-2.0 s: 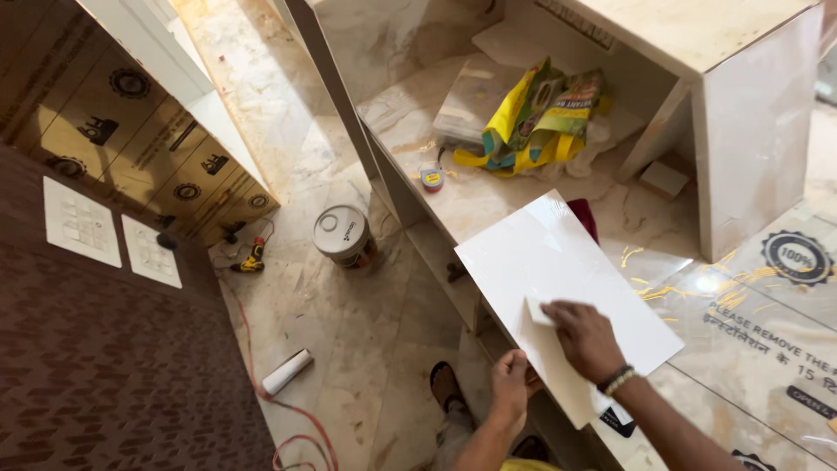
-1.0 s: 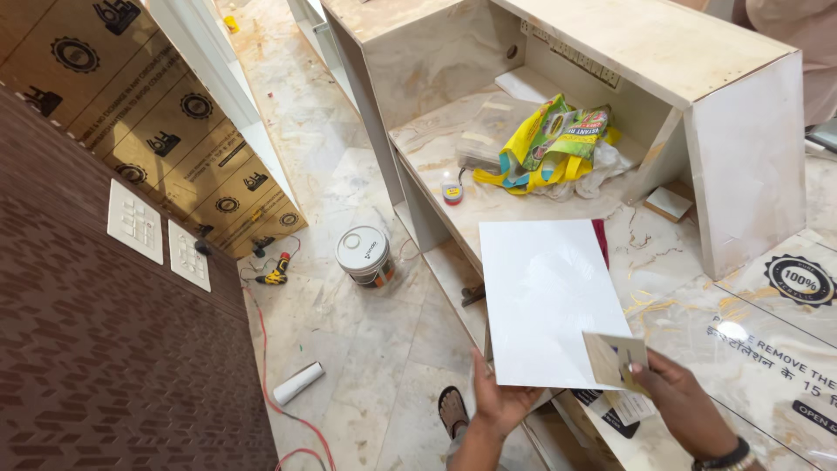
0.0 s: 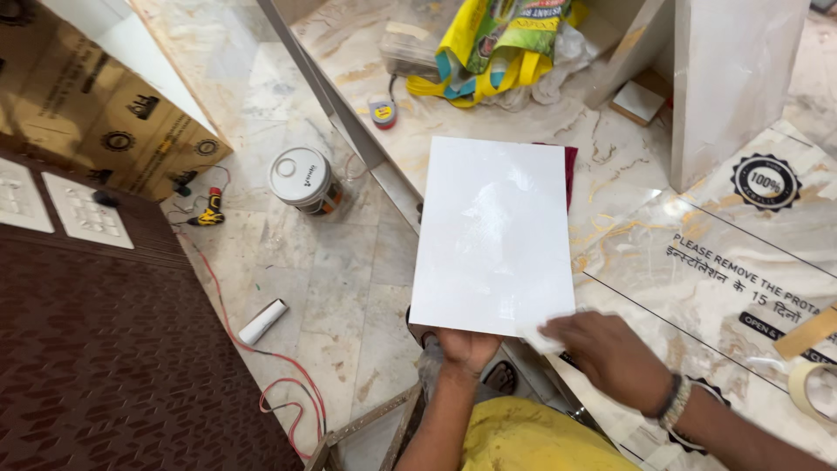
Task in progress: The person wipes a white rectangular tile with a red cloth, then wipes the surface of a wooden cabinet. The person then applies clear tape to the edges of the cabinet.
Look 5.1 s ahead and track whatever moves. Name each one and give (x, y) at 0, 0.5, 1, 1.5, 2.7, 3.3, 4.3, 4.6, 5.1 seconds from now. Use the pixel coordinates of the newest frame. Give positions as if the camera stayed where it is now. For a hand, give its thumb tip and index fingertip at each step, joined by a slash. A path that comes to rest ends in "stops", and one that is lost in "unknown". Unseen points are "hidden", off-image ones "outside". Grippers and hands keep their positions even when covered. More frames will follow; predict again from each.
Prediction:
marble-patterned acrylic sheet with white back: (494, 235) (503, 230) (505, 232) (502, 235) (514, 243) (515, 240) (523, 239) (521, 235) (510, 223)
small white spreader card with blue logo: (543, 338) (535, 207) (580, 265) (504, 304) (519, 272) (471, 288) (615, 295) (627, 301) (541, 260)
left hand: (445, 290)/(480, 270) (433, 283)/(476, 256) (445, 283)/(493, 265) (445, 290)/(489, 274) (459, 294)/(516, 272) (480, 293)/(517, 282) (503, 313)/(522, 315) (486, 316)/(500, 322) (429, 258)/(439, 266)
right hand: (568, 350)/(544, 327) (553, 223)/(536, 206) (597, 287)/(581, 266) (515, 310)/(502, 293) (525, 282)/(524, 274) (482, 300)/(470, 268) (628, 289)/(608, 280) (647, 300)/(626, 277) (557, 246)/(550, 225)

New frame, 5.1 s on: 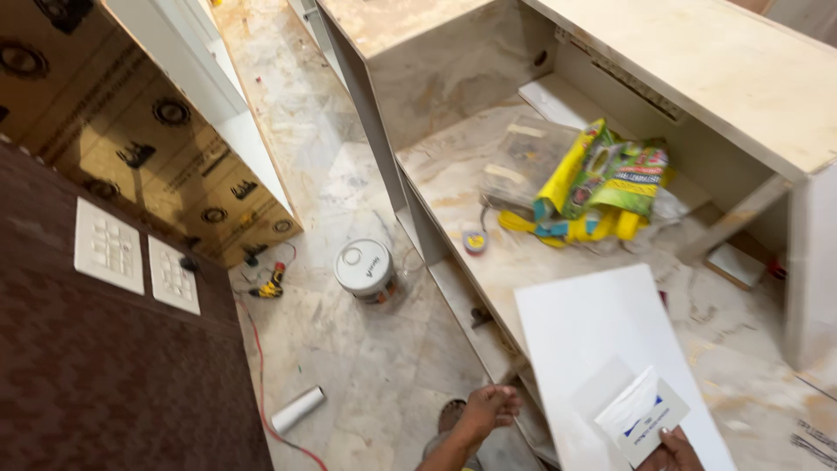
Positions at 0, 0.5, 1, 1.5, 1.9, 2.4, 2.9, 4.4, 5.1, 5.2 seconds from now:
marble-patterned acrylic sheet with white back: (615, 379) (615, 379) (615, 379) (615, 379) (615, 379) (615, 379) (615, 379) (647, 395) outside outside
small white spreader card with blue logo: (641, 416) (575, 326) (514, 242) (486, 171) (393, 32) stops
left hand: (507, 383)/(516, 393) (536, 335)/(538, 333) (488, 261)/(490, 262) (463, 196)/(466, 199) (388, 57)/(391, 65) (369, 59)/(383, 51) (461, 204)/(462, 213) (536, 291)/(550, 279) (724, 312)/(715, 272) (771, 300)/(763, 259)
right hand: (653, 398)/(642, 370) (583, 344)/(589, 317) (585, 360)/(588, 340) (637, 416)/(637, 395) (668, 392)/(660, 380) (645, 455)/(639, 435) outside outside outside outside

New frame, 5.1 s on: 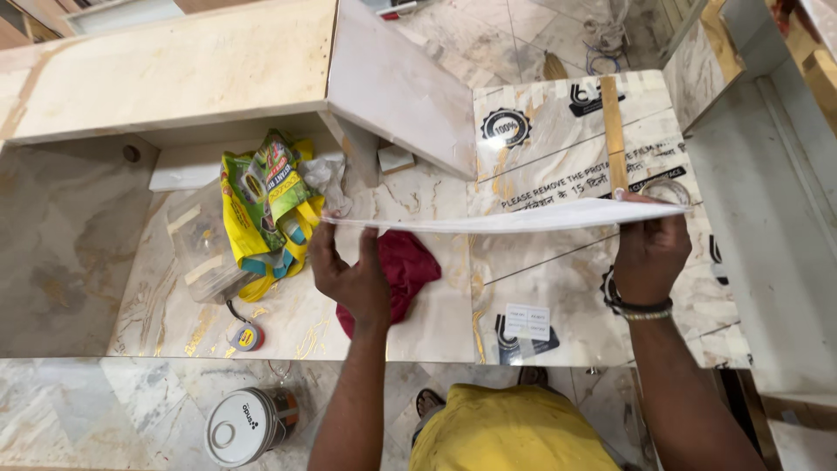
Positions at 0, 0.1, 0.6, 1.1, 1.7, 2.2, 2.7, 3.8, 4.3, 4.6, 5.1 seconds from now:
marble-patterned acrylic sheet with white back: (504, 217) (507, 199) (487, 48) (431, 52) (400, 75) (407, 76) (410, 75) (408, 85) (404, 85) (404, 82) (409, 74)
left hand: (368, 229)/(332, 217) (368, 201)/(331, 190) (464, 54)/outside (422, 13)/outside (387, 44)/outside (389, 51)/outside (390, 54)/(355, 10) unknown
right hand: (632, 206)/(634, 201) (648, 178)/(647, 176) (574, 109)/(582, 89) (493, 129)/(497, 109) (470, 139)/(471, 118) (472, 137)/(476, 119) (477, 135)/(478, 111) (474, 160)/(466, 108) stops

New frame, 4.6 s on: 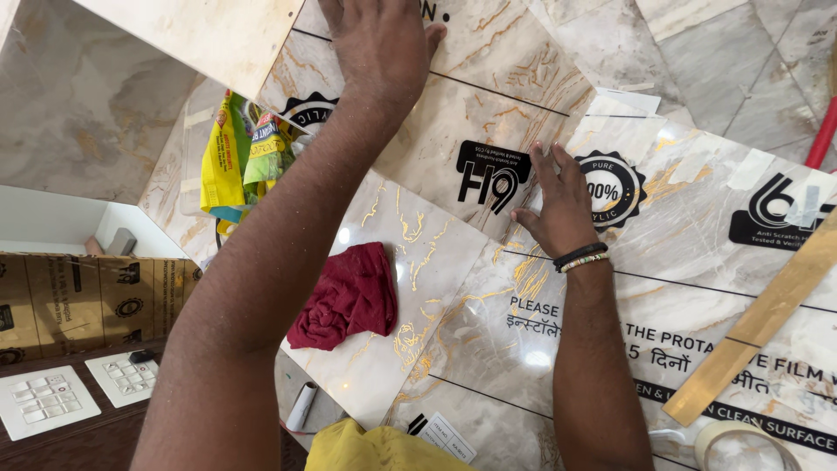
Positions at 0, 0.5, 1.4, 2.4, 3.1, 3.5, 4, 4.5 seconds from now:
marble-patterned acrylic sheet with white back: (432, 84) (432, 80) (394, 72) (390, 68) (413, 148) stops
red cloth: (345, 297) (345, 297) (345, 297) (345, 297) (345, 297) (342, 352) (342, 361) (407, 374)
right hand: (512, 218)/(538, 142) (512, 217)/(537, 143) (563, 84)/(583, 56) (551, 63)/(578, 33) (420, 387)/(429, 364) (313, 382)/(336, 349) (291, 423)/(312, 365) outside/(357, 424)

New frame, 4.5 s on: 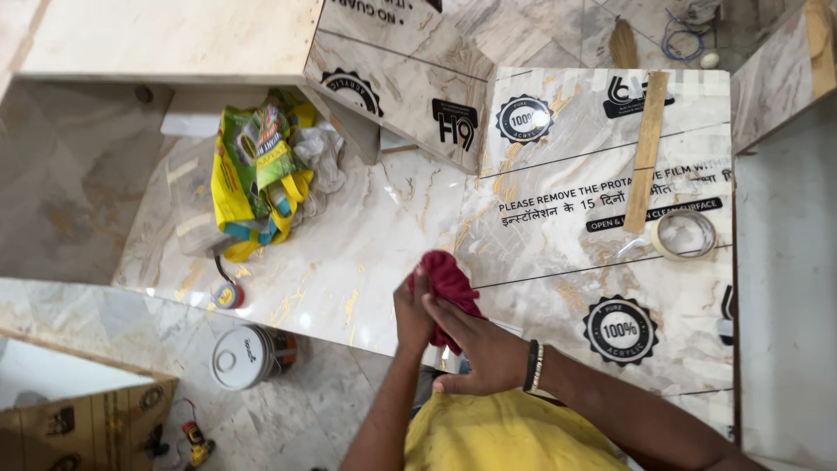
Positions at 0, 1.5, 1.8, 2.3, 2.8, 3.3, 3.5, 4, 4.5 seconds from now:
red cloth: (445, 290) (476, 296) (470, 309) (450, 313) (462, 306) (462, 317) (460, 310) (478, 311) (451, 307)
left hand: (419, 266)/(439, 278) (498, 306)/(461, 270) (492, 304)/(467, 279) (465, 306)/(455, 286) (477, 296)/(472, 283) (474, 293)/(477, 288) (466, 287)/(469, 276) (486, 294)/(480, 285) (441, 287)/(455, 275)
right hand: (437, 393)/(434, 299) (536, 236)/(456, 227) (519, 260)/(441, 238) (476, 333)/(429, 252) (505, 278)/(460, 217) (492, 295)/(457, 226) (492, 320)/(464, 231) (523, 249)/(460, 208) (478, 298)/(431, 225)

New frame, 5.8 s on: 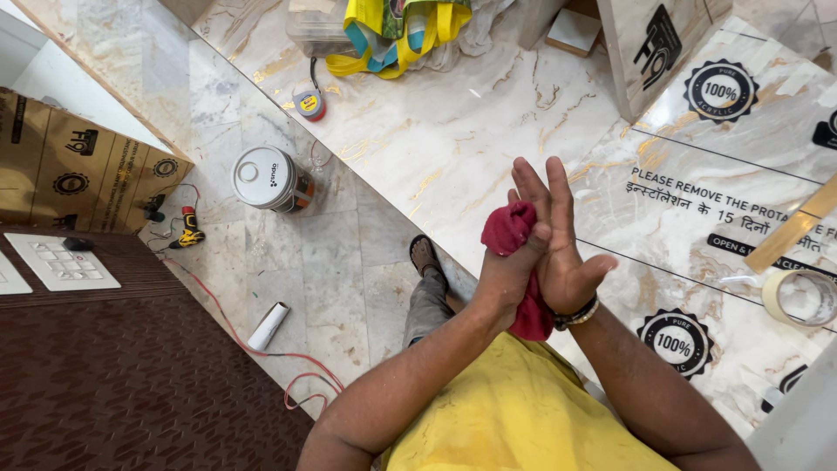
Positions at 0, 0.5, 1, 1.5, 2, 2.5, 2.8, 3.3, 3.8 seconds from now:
red cloth: (513, 241) (529, 250) (539, 252) (509, 236) (608, 240) (715, 76) (723, 50) (671, 110) (746, 30)
left hand: (541, 228)/(543, 217) (552, 232)/(549, 219) (579, 274)/(566, 226) (470, 192)/(505, 214) (601, 298)/(612, 262) (644, 80)/(626, 87) (641, 84)/(629, 84) (644, 79)/(636, 80) (645, 79)/(637, 83)
right hand: (622, 268)/(556, 162) (609, 286)/(562, 174) (609, 217)/(620, 160) (537, 274)/(548, 216) (609, 247)/(622, 225) (688, 90)/(721, 63) (705, 56)/(717, 39) (653, 124)/(660, 102) (726, 34)/(733, 15)

